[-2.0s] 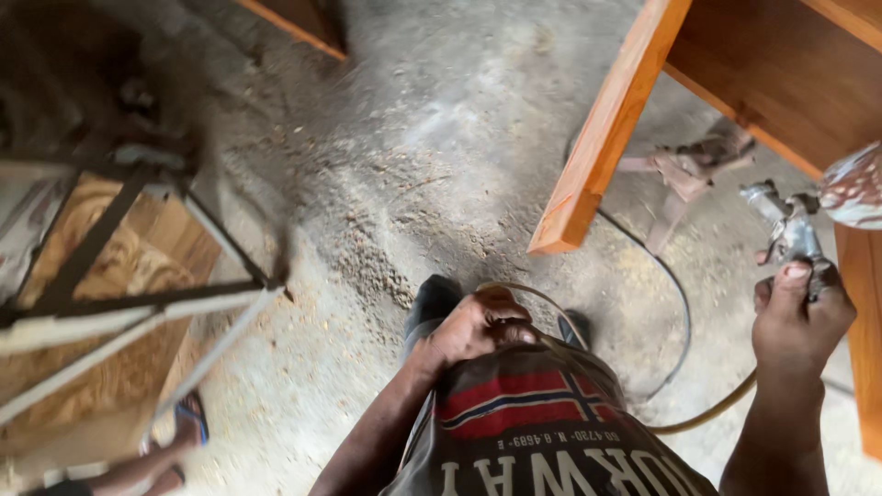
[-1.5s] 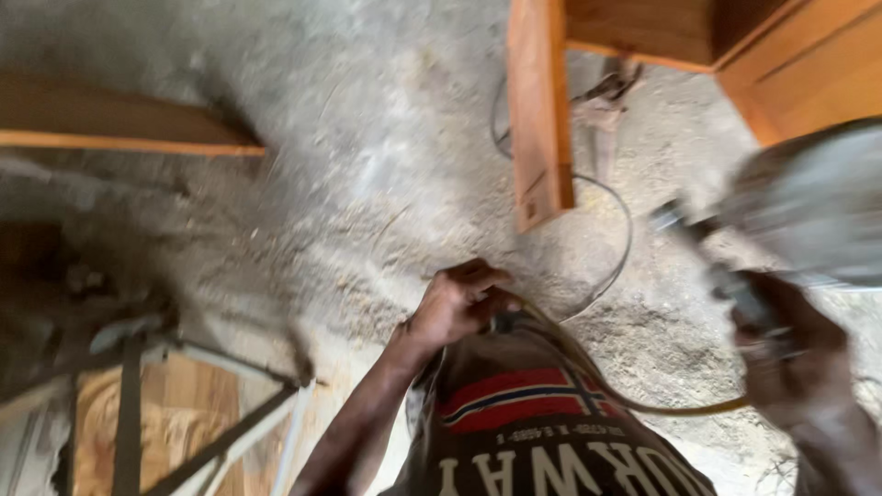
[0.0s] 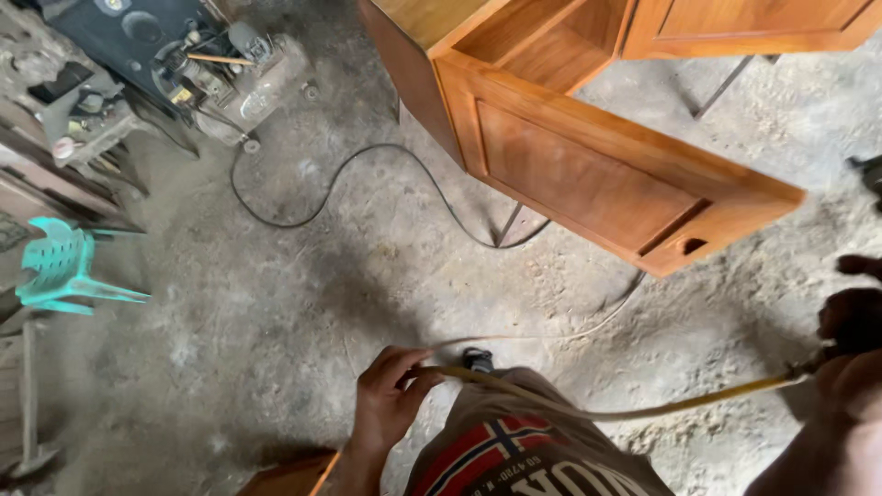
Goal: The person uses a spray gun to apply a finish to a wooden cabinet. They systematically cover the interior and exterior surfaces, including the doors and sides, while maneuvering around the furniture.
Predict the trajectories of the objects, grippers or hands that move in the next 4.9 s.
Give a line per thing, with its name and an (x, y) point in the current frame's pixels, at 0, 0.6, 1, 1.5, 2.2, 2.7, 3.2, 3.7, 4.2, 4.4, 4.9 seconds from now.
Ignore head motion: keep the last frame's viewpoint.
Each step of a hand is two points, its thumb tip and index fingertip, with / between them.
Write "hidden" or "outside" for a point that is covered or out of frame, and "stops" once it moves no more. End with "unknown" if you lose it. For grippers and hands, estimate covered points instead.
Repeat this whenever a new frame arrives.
metal spray gun with cup: (868, 186) outside outside (707, 8) (785, 71) outside outside outside outside outside outside
yellowish air hose: (565, 411) (623, 450) outside outside outside outside outside outside outside outside outside
left hand: (436, 369)/(426, 345) (516, 390)/(527, 370) (821, 339)/(822, 308) outside outside outside outside outside outside outside (811, 346)/(769, 303)
right hand: outside/(850, 262) outside outside (707, 57)/(735, 46) (767, 105)/(772, 119) outside outside outside outside outside outside

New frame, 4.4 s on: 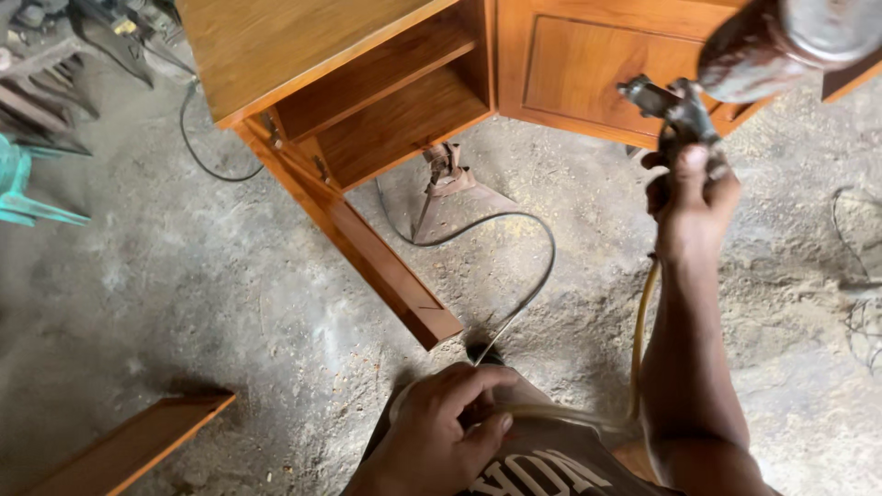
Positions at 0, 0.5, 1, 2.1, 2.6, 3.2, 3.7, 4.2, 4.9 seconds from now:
metal spray gun with cup: (710, 90) (685, 215) (460, 271) (240, 220) (256, 207) (314, 227) (240, 219) (219, 213) (223, 263)
yellowish air hose: (579, 415) outside outside (135, 281) (122, 265) (136, 269) (130, 229) (117, 203) (145, 242)
left hand: (512, 421)/(513, 380) (347, 472)/(351, 430) (190, 475)/(181, 447) (102, 236)/(109, 223) (96, 227)/(103, 214) (120, 236)/(128, 222) (131, 195)/(143, 185) (134, 161)/(145, 153) (148, 193)/(163, 184)
right hand: (703, 143)/(686, 145) (702, 278)/(686, 269) (470, 364)/(473, 343) (207, 252)/(243, 244) (230, 222)/(252, 232) (287, 236)/(301, 254) (208, 225)/(238, 235) (189, 218)/(214, 233) (189, 265)/(230, 277)

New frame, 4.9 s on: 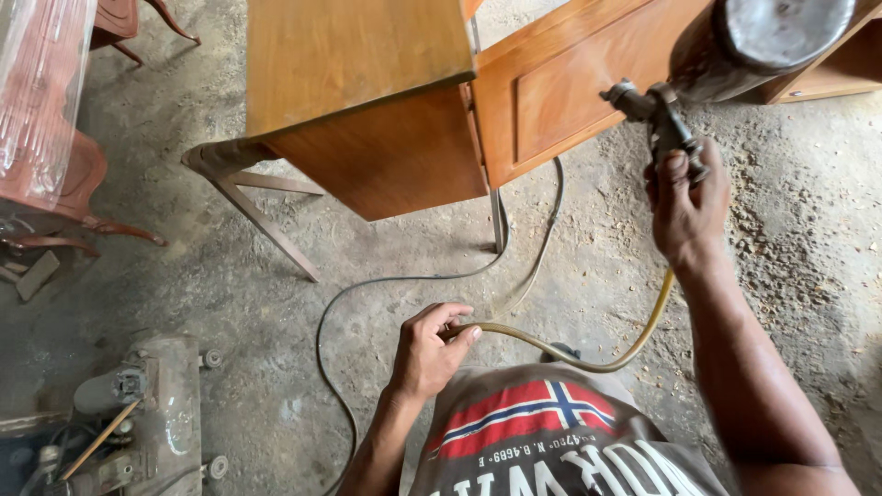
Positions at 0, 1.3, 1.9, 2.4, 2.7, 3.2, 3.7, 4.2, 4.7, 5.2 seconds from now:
metal spray gun with cup: (689, 90) (705, 142) (594, 211) (666, 156) (715, 124) (615, 204) (759, 108) (657, 188) (796, 97) (686, 173)
yellowish air hose: (551, 351) (667, 311) (664, 303) (688, 307) (697, 299) (703, 305) (721, 287) (722, 289) (737, 274) (741, 283)
left hand: (476, 332)/(468, 310) (605, 303)/(589, 282) (614, 306)/(610, 295) (630, 304)/(621, 297) (640, 303)/(631, 296) (652, 307)/(643, 306) (649, 294)/(647, 285) (652, 291)/(648, 289) (664, 282)/(653, 276) (670, 284)/(664, 283)
right hand: (676, 150)/(671, 160) (704, 210)/(704, 184) (623, 239)/(631, 211) (701, 207)/(688, 173) (728, 184)/(732, 161) (648, 233)/(662, 210) (755, 160)/(763, 138) (680, 215)/(699, 194) (802, 156)/(830, 130) (707, 201)/(730, 183)

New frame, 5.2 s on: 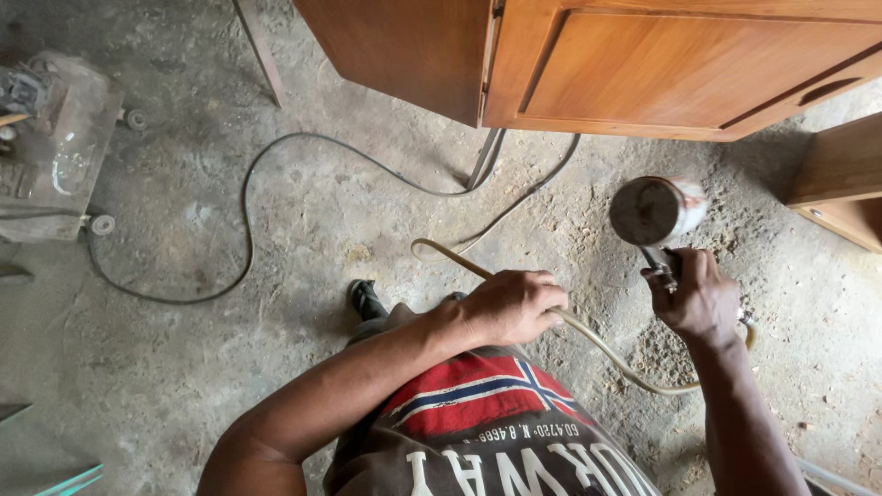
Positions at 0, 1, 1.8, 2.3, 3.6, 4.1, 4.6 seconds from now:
metal spray gun with cup: (655, 227) (671, 231) (709, 230) outside outside outside (780, 240)
yellowish air hose: (612, 354) (625, 366) (637, 365) (654, 338) (644, 344) (540, 295) (547, 290)
left hand: (558, 318)/(554, 314) (561, 326)/(555, 320) (570, 326)/(567, 316) (577, 312)/(581, 300) (555, 284)/(558, 268) (467, 206)/(471, 178) (482, 227)/(483, 207)
right hand: (650, 265)/(681, 261) (668, 274)/(698, 279) (696, 269)/(727, 271) (830, 274)/(874, 260) outside outside/(817, 218) (759, 251)/(728, 234)

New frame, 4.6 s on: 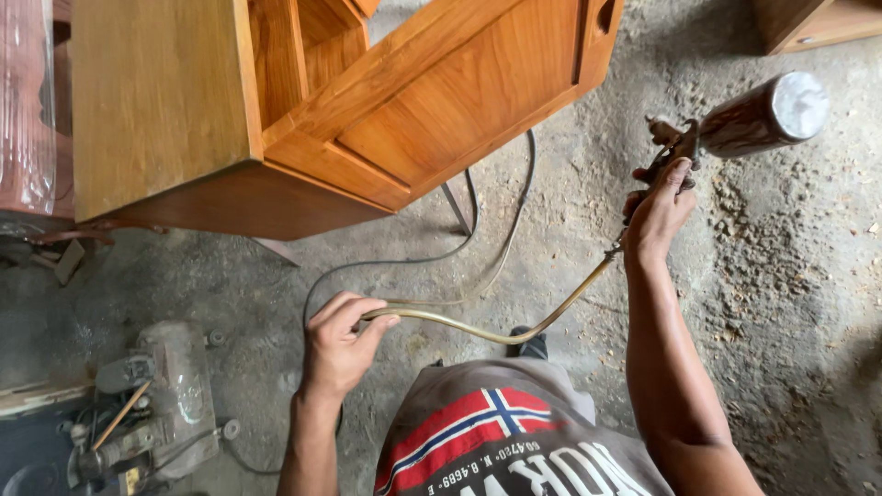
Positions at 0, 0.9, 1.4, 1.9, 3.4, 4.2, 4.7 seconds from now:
metal spray gun with cup: (703, 138) (681, 123) (579, 160) (508, 204) (476, 159) (337, 88) outside
yellowish air hose: (482, 333) (501, 354) (502, 384) (495, 407) (406, 437) (392, 431) (441, 390)
left hand: (394, 317)/(382, 303) (431, 348)/(419, 333) (429, 359)/(415, 346) (426, 375)/(413, 364) (356, 374)/(350, 352) (348, 360)/(346, 338) (376, 326)/(375, 306)
right hand: (684, 164)/(660, 158) (658, 159)/(651, 169) (569, 198)/(581, 209) (516, 258)/(522, 241) (492, 249)/(498, 226) (341, 117)/(405, 160) outside

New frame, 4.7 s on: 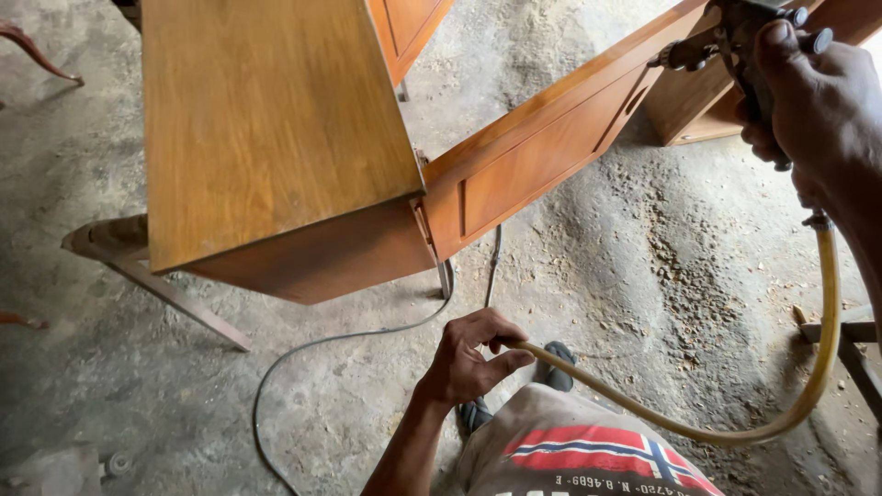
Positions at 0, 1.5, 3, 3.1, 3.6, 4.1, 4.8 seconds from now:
metal spray gun with cup: (737, 34) (623, 345) (686, 275) (733, 249) (681, 284) (598, 275) (592, 234)
yellowish air hose: (634, 408) (726, 451) (690, 476) (637, 455) (549, 445) (534, 459) (530, 445)
left hand: (531, 359)/(522, 341) (708, 410)/(703, 395) (656, 457)/(642, 441) (572, 413)/(562, 406) (481, 394)/(475, 377) (467, 403)/(460, 385) (472, 397)/(464, 381)
right hand: (777, 25)/(748, 72) (663, 403)/(652, 370) (701, 348)/(692, 327) (746, 317)/(731, 322) (690, 363)/(665, 332) (618, 343)/(606, 314) (609, 306)/(606, 282)

